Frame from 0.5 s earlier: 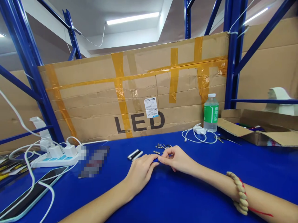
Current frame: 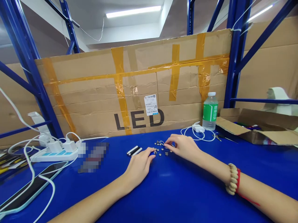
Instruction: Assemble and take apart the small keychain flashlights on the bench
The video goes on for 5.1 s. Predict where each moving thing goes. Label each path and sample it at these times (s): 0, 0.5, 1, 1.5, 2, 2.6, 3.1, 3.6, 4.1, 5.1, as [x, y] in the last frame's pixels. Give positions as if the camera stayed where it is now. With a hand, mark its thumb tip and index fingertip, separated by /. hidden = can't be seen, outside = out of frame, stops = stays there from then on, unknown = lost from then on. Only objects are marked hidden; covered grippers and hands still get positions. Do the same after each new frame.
blue keychain flashlight: [153, 153] [149, 154] [149, 155] [150, 154] [150, 157] [150, 156] [153, 153] [155, 152] [154, 151] [165, 141]
small metal flashlight part: [167, 154] [167, 154] [165, 155] [157, 162] hidden hidden hidden hidden hidden hidden
left hand: [153, 154]/[156, 154] [155, 154]/[152, 156] [154, 156]/[150, 157] [153, 155]/[152, 158] [154, 157]/[153, 161] [154, 156]/[152, 160] [154, 155]/[154, 158] [155, 156]/[155, 167] [153, 152]/[154, 161] [154, 156]/[153, 150]
right hand: [166, 145]/[167, 147] [169, 150]/[170, 152] [169, 154]/[169, 155] [160, 163]/[159, 164] [157, 163]/[155, 163] [157, 157]/[156, 160] [159, 149]/[154, 146] [158, 154]/[152, 148] [159, 152]/[151, 142] [169, 140]/[166, 139]

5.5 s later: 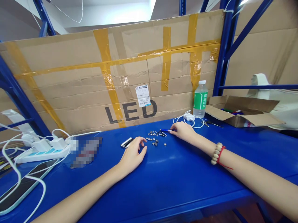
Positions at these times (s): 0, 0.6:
right hand: [171, 131]/[171, 131] [166, 124]/[168, 128]

